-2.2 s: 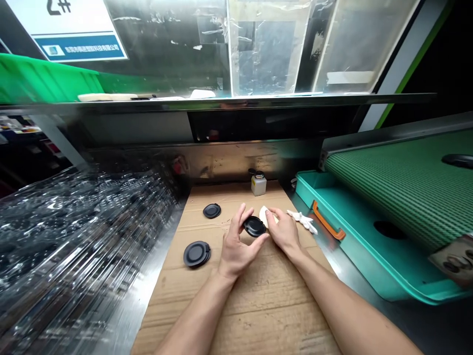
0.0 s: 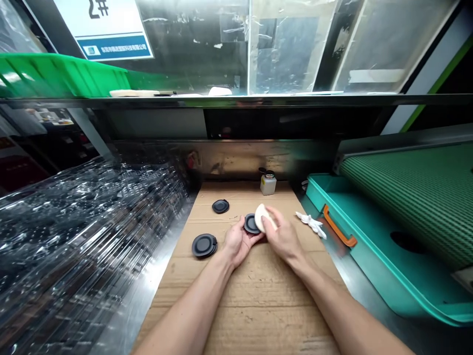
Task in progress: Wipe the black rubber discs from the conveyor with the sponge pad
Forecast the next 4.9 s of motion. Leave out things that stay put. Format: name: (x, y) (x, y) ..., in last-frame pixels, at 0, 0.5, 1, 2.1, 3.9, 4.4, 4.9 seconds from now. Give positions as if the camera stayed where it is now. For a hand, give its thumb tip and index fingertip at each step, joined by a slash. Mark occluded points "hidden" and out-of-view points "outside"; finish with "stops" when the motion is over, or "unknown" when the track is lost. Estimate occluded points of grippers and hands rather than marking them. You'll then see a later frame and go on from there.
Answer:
black rubber disc: (252, 224) (254, 222) (259, 225) (250, 225) hidden outside outside
white half-round sponge pad: (262, 217) (258, 235) (267, 235) (253, 217) (272, 232) stops
left hand: (245, 215)/(255, 215) (250, 216)/(257, 219) (256, 216)/(262, 222) (246, 217)/(254, 217) unknown
right hand: (265, 218)/(265, 206) (264, 231)/(255, 226) (271, 234)/(264, 231) (257, 221)/(255, 208) outside outside unknown

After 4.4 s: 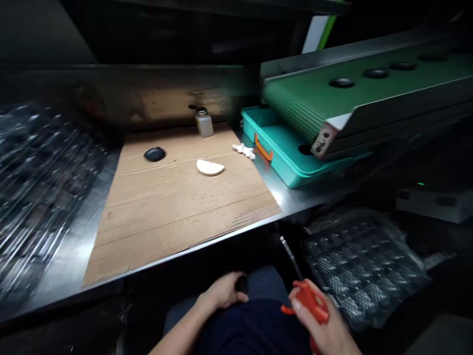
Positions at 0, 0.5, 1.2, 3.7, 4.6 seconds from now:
black rubber disc: (242, 284) (229, 271) (233, 273) outside outside
red air blow gun: (309, 301) (288, 304) (263, 307) hidden hidden
left hand: (247, 295)/(246, 274) (223, 256)/(229, 258) (241, 281)/(238, 261) outside outside

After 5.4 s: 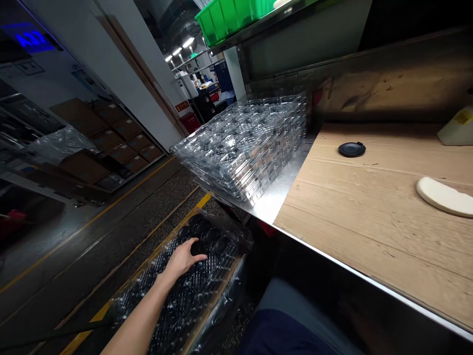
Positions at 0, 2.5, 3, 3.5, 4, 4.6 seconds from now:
black rubber disc: hidden hidden hidden hidden (399, 170) (386, 170)
white half-round sponge pad: (446, 196) (411, 173) (407, 177) (420, 174) (435, 170) (411, 151)
right hand: (344, 292)/(342, 292) (451, 166)/(450, 172) (442, 183)/(437, 177) unknown

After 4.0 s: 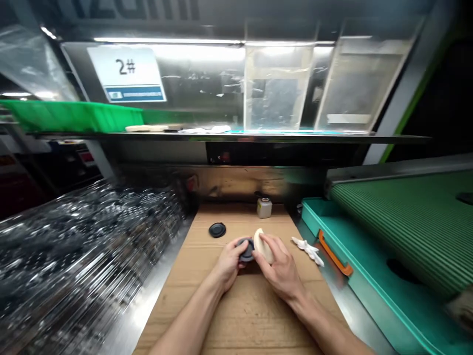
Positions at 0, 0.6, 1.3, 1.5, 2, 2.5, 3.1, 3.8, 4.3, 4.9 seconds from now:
white half-round sponge pad: (261, 246) (245, 233) (238, 250) (250, 240) (246, 256) (242, 248) (242, 246) (251, 237) (251, 236) (251, 253)
left hand: (247, 238)/(250, 237) (237, 235)/(252, 235) (236, 234)/(248, 236) (236, 235)/(248, 237) (240, 235)/(251, 237) (241, 237)/(250, 240) (241, 236)/(251, 237) (241, 238)/(251, 236) (243, 238)/(252, 235) (237, 236)/(246, 234)
right hand: (259, 254)/(259, 236) (243, 252)/(242, 233) (243, 253)/(240, 237) (250, 247)/(252, 231) (247, 250)/(243, 248) (249, 245)/(246, 237) (244, 245)/(246, 236) (253, 241)/(253, 230) (248, 246)/(255, 230) (254, 242)/(253, 242)

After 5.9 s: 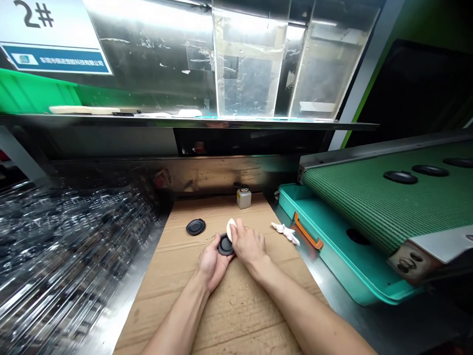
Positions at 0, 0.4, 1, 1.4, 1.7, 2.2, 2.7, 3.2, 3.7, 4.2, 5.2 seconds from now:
black rubber disc: (225, 245) (221, 250) (225, 244) (223, 244) (223, 244) (223, 246) (230, 245) (239, 249) (200, 248) (192, 227) (194, 226)
black rubber disc: (400, 177) (400, 177) (400, 177) (400, 177) (400, 177) (400, 177) (400, 177) (400, 177) (400, 177) (400, 177) (418, 163)
white half-round sponge pad: (231, 230) (224, 245) (233, 232) (244, 233) (244, 236) (232, 263) (244, 244) (242, 245) (240, 245) (240, 244) hidden
left hand: (222, 235)/(231, 230) (222, 235)/(231, 231) (221, 235)/(229, 230) (212, 235)/(224, 232) (214, 238)/(224, 232) (219, 238)/(227, 232) (239, 246)/(222, 222) (249, 261)/(220, 221) (214, 243)/(206, 253) (200, 237)/(192, 217) (415, 182)/(401, 166)
right hand: (231, 233)/(235, 231) (231, 236)/(234, 225) (238, 235)/(239, 225) (248, 228)/(249, 227) (248, 230)/(249, 231) (230, 251)/(229, 253) (243, 237)/(243, 238) stops

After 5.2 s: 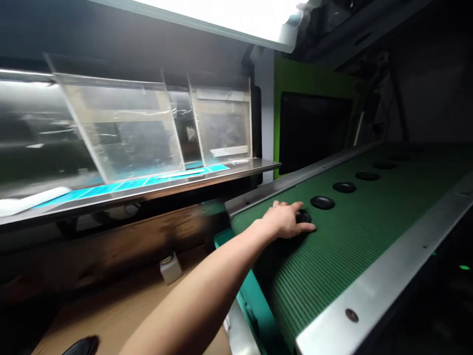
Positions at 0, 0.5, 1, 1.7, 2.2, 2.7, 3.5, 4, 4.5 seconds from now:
black rubber disc: (302, 217) hidden hidden outside outside outside outside outside outside
black rubber disc: (321, 202) (248, 231) (181, 256) (160, 312) stops
white half-round sponge pad: hidden hidden outside outside outside (135, 353) outside outside outside
left hand: (314, 230)/(304, 208) (343, 204)/(337, 196) (192, 262)/(194, 248) outside outside outside outside outside outside

